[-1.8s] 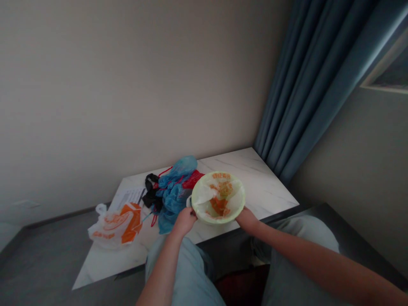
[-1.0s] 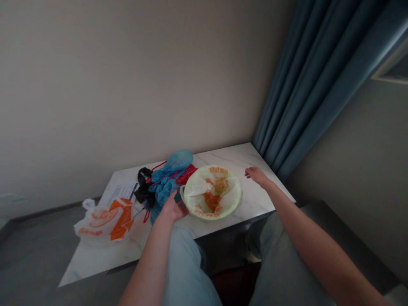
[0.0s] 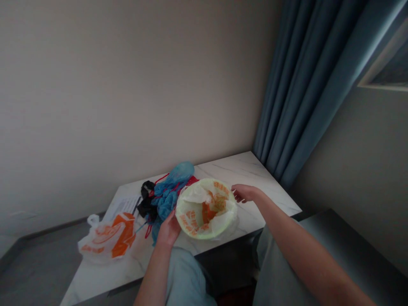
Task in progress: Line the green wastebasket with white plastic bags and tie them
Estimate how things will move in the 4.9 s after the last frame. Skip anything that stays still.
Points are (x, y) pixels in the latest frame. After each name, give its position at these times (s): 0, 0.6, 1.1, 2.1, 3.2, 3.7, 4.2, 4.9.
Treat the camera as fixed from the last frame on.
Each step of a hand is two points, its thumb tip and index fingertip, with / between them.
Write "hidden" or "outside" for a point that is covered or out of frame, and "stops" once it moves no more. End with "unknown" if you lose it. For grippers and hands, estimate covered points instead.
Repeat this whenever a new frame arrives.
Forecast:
green plastic wastebasket: (207, 210) (207, 211) (211, 210) (213, 211) stops
white plastic bag with orange print: (207, 208) (207, 208) (211, 207) (213, 209) stops
left hand: (178, 212)/(179, 204) (179, 212)/(178, 207) (183, 214)/(180, 206) (182, 225)/(184, 222) (189, 220)/(185, 213) (184, 219)/(182, 212) (199, 234)/(200, 231) (199, 230)/(198, 227)
right hand: (231, 190)/(232, 195) (226, 189)/(225, 193) (228, 188)/(229, 189) (238, 177)/(234, 185) (234, 202)/(242, 206) (236, 201)/(245, 213) (235, 187)/(236, 194) (232, 195)/(234, 194)

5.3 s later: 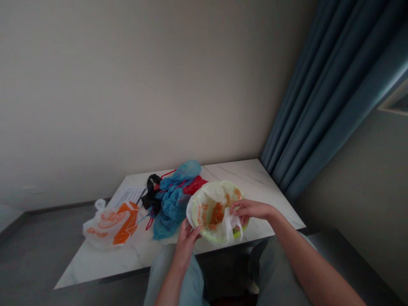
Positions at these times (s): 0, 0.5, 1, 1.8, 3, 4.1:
white plastic bag with orange print: (217, 212) (222, 213) (217, 217) (212, 214) (208, 207) (210, 206)
left hand: (200, 226)/(192, 215) (205, 230)/(207, 230) (199, 228)/(198, 222) (193, 224)/(188, 217) (174, 222)/(171, 215) (194, 224)/(183, 213)
right hand: (233, 214)/(232, 215) (235, 185)/(235, 192) (234, 191)/(233, 195) (240, 191)/(238, 192) (233, 202)/(233, 199) (234, 181)/(233, 186)

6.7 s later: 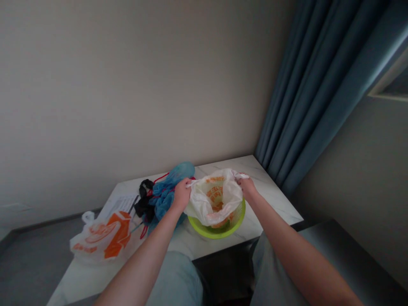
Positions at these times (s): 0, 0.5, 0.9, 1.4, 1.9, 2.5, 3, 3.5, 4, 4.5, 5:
white plastic bag with orange print: (215, 199) (212, 200) (213, 199) (206, 199) (214, 199) (202, 205) (212, 208) (213, 209) (219, 209) (219, 210) (216, 211)
left hand: (193, 186)/(190, 188) (181, 193)/(179, 191) (174, 201)/(170, 207) (153, 199)/(150, 193) (189, 217)/(172, 195) (153, 213)/(156, 206) (202, 203)/(201, 191) (196, 201)/(199, 201) (217, 192)/(221, 188) (215, 194)/(212, 194) (214, 192)/(213, 191)
right hand: (236, 179)/(238, 179) (243, 178)/(241, 176) (250, 174)/(251, 175) (251, 174)/(256, 181) (253, 167)/(255, 159) (235, 175)/(233, 166) (225, 183)/(223, 182) (222, 181)/(224, 190) (217, 190)/(211, 193) (217, 191)/(212, 185) (216, 196)/(216, 188)

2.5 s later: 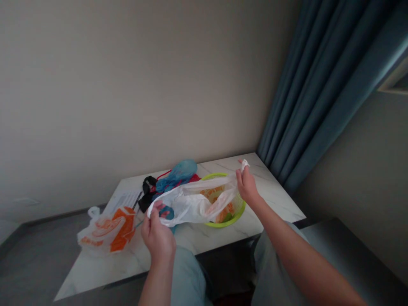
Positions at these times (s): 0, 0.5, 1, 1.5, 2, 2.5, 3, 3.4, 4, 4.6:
white plastic bag with orange print: (205, 201) (216, 205) (217, 206) (223, 206) (223, 207) (220, 208) (222, 203) (221, 203) (219, 200) (220, 196)
left hand: (158, 208)/(161, 202) (206, 200)/(205, 188) (199, 198)/(202, 198) (220, 189)/(224, 185) (218, 191)/(215, 190) (217, 189)/(216, 188) (218, 188)/(222, 187) (218, 193)/(215, 201) (214, 189)/(216, 193) (209, 186)/(213, 184)
right hand: (238, 172)/(236, 164) (229, 180)/(227, 179) (225, 178)/(227, 187) (220, 187)/(215, 190) (220, 188)/(215, 182) (219, 193)/(219, 185) (228, 193)/(224, 198) (225, 189)/(220, 194) (218, 189)/(218, 188) (228, 185)/(229, 185)

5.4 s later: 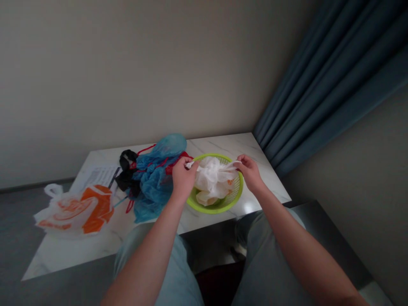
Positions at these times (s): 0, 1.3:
left hand: (197, 162)/(193, 165) (221, 166)/(221, 169)
right hand: (234, 163)/(238, 164) (221, 167)/(221, 162)

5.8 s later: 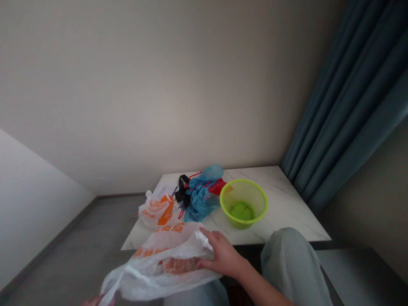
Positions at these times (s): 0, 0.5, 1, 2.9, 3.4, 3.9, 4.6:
white plastic bag with orange print: (164, 262) (177, 257) (210, 206) (240, 198) stops
right hand: (199, 270)/(199, 231) (219, 240)/(215, 234) (261, 193)/(260, 187) (256, 181)/(256, 187) (258, 181)/(252, 187) (260, 189)/(259, 190) (271, 214)/(271, 215)

